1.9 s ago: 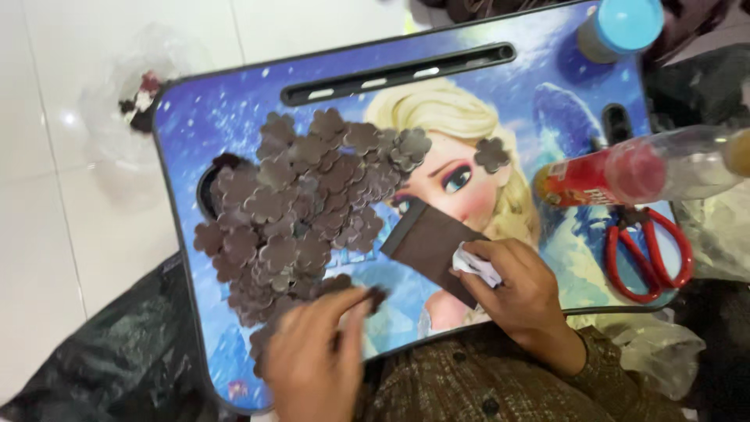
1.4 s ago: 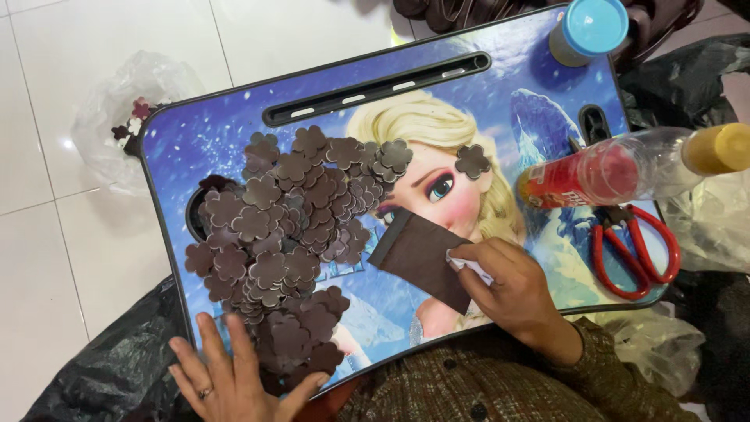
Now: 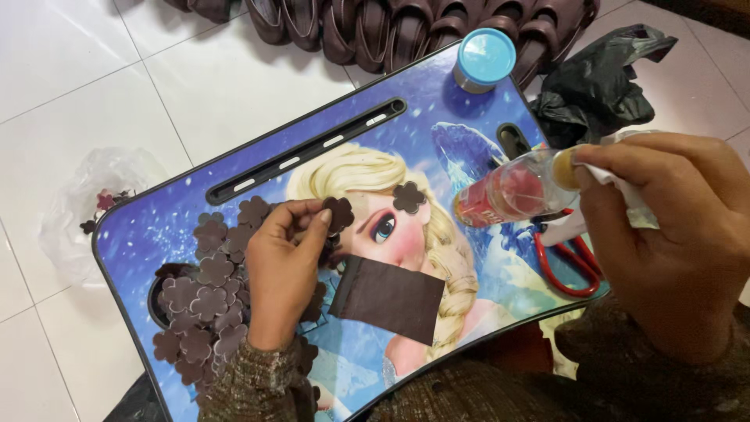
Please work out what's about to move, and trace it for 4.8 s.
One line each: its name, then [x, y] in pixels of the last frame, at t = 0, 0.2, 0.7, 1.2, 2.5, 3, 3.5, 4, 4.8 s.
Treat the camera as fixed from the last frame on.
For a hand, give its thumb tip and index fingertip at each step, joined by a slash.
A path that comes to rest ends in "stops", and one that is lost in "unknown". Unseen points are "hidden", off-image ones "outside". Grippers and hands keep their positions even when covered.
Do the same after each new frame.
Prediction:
clear plastic bottle with red label and yellow cap: [521, 188] [521, 189] [552, 182] [561, 198] [522, 147] stops
small white cloth: [600, 173] [606, 178] hidden hidden [375, 280] [379, 283] [393, 280] [397, 309] [433, 288]
brown leather flower cutout: [336, 213] [342, 216] [363, 201] stops
brown leather flower cutout: [324, 212] [324, 212] [324, 212] [328, 215] [373, 295] [373, 294] [378, 293] [377, 290] [383, 287]
left hand: [324, 213]/[323, 205] [326, 220]/[327, 211] [299, 208]/[289, 182] [341, 234]/[312, 199] [381, 319]/[372, 294] [378, 315]/[372, 295] [380, 315]/[375, 296] [378, 312]/[374, 296] [383, 309]/[374, 283]
right hand: [586, 177]/[593, 159] [589, 178]/[601, 163] [630, 174]/[659, 151] [647, 159]/[613, 158] [396, 293]/[375, 277] [392, 291]/[375, 276] [404, 291]/[392, 276] [402, 310]/[389, 294] [424, 291]/[419, 278]

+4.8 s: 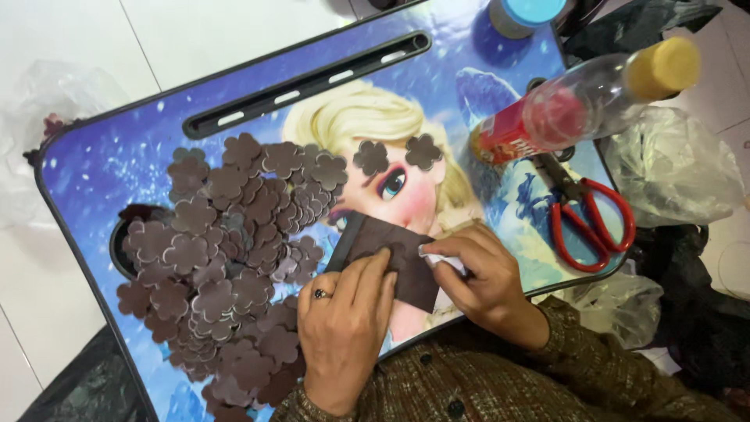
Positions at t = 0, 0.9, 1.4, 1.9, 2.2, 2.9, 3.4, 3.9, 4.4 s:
small white cloth: [443, 259] [449, 257] [415, 249] [432, 276] [423, 275] [420, 286] [425, 258] [437, 267] [465, 272]
left hand: [389, 278]/[382, 250] [389, 267]/[372, 267] [399, 272]/[392, 246] [393, 275]/[393, 248] [388, 275]/[393, 247] [388, 272]/[393, 246] [398, 270]/[389, 242] [398, 272]/[391, 250] [392, 297]/[396, 271]
right hand: [433, 262]/[429, 248] [448, 263]/[440, 247] [426, 265]/[415, 244] [435, 282]/[424, 265] [432, 282]/[419, 264] [420, 293]/[413, 272] [437, 271]/[423, 246] [447, 276]/[435, 257] [456, 253]/[447, 238]

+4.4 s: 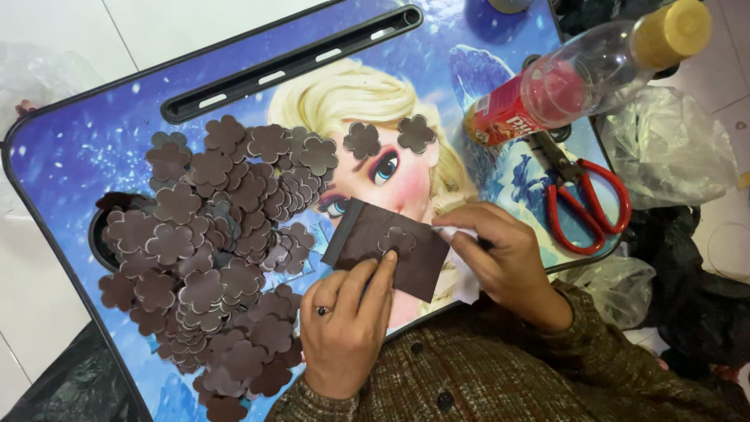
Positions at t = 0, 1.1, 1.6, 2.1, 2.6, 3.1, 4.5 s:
small white cloth: [458, 256] [397, 244] [392, 226] [393, 241] [435, 246] [404, 268] [401, 254]
brown leather flower cutout: [396, 244] [387, 245] [386, 243] [386, 247] [392, 241] hidden [384, 231]
left hand: [384, 282]/[388, 256] [394, 288]/[390, 259] [406, 291]/[390, 259] [402, 296]/[385, 261] [383, 282]/[384, 243] [385, 257]/[385, 251] [373, 243]/[373, 222]
right hand: [449, 237]/[439, 222] [401, 243]/[396, 227] [392, 233]/[386, 220] [395, 242]/[387, 226] [420, 244]/[416, 223] [418, 279]/[404, 258] [406, 256]/[397, 238]

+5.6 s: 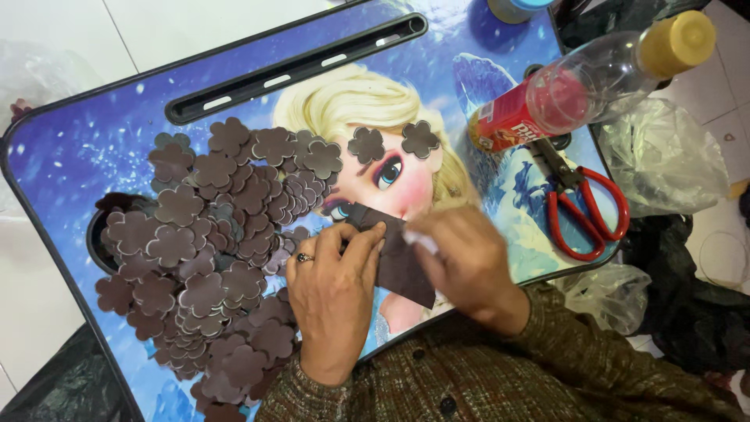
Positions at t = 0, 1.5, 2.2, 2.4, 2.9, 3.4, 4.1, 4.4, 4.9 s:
clear plastic bottle with red label and yellow cap: [577, 91] [577, 91] [577, 91] [577, 91] [602, 86] [584, 92] [603, 80] [563, 92] [565, 89]
small white cloth: [421, 240] [435, 242] [454, 235] [546, 206] outside [712, 35] [747, 64] [667, 51] [467, 240]
brown leather flower cutout: [322, 158] [322, 158] [323, 172] [324, 176] [382, 243] [390, 244] [375, 248] [380, 248] [385, 246]
left hand: [377, 246]/[377, 227] [249, 351]/[242, 329] [339, 158]/[331, 142] [320, 182]/[318, 165] [380, 261]/[377, 240] [392, 260]/[390, 237] [392, 272]/[387, 248] [391, 269]/[377, 238] [379, 266]/[370, 244]
right hand: [419, 235]/[416, 221] [422, 221]/[414, 207] [441, 216]/[439, 202] [554, 204]/[548, 183] [731, 38]/outside [671, 72]/[711, 46] [706, 60]/outside [640, 88]/[671, 55] [466, 255]/[458, 223]

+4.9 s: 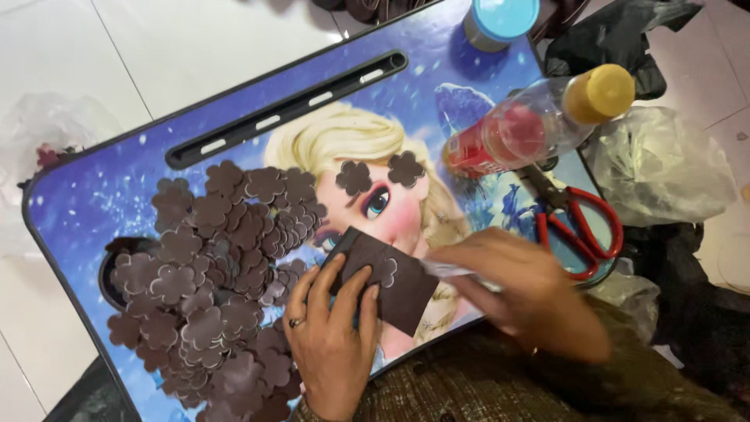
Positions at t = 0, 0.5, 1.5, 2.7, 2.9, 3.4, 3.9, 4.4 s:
small white cloth: [451, 270] [402, 268] [395, 294] [404, 269] [389, 250] [398, 237] [439, 257] [438, 251]
left hand: [371, 294]/[361, 273] [374, 286]/[367, 276] [374, 286]/[367, 274] [389, 288]/[372, 269] [382, 290]/[370, 269] [383, 286]/[369, 269] [381, 293]/[385, 247] [387, 294]/[396, 247]
right hand: [452, 283]/[440, 254] [402, 272]/[398, 262] [402, 298]/[394, 284] [403, 267]/[400, 258] [389, 253]/[385, 243] [397, 239]/[393, 232] [427, 251]/[423, 240] [424, 246]/[422, 233]

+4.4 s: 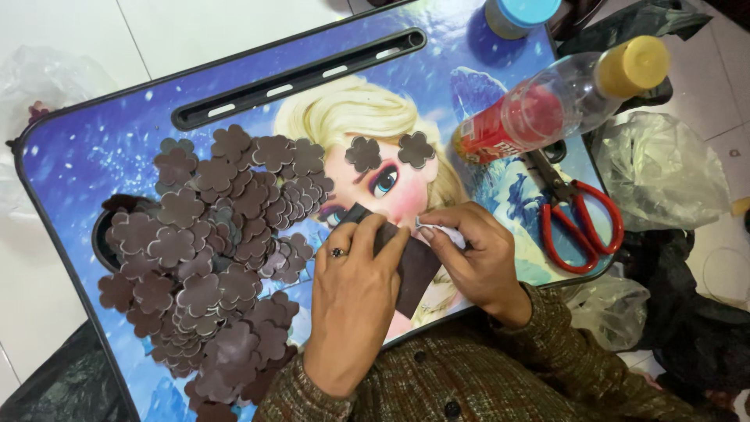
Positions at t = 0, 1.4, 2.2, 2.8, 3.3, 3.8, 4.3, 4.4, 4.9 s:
small white cloth: [443, 234] [390, 246] [401, 275] [385, 229] [389, 247] [430, 224] [381, 254] [381, 270] [377, 265]
brown leather flower cutout: hidden [372, 248] [373, 249] [370, 252] [367, 255] [391, 262] [387, 270] [387, 269] [384, 264]
left hand: [390, 273]/[403, 227] [368, 264]/[359, 242] [370, 265]/[360, 241] [373, 265]/[358, 252] [371, 261]/[357, 259] [394, 298]/[391, 280] [398, 309]/[384, 285] [398, 305]/[381, 291] [387, 304]/[384, 296]
right hand: [430, 229]/[428, 217] [394, 252]/[391, 237] [406, 284]/[398, 269] [390, 236]/[385, 226] [394, 251]/[389, 244] [421, 221]/[418, 212] [389, 258]/[384, 248] [380, 274]/[376, 264] [380, 270]/[376, 258]

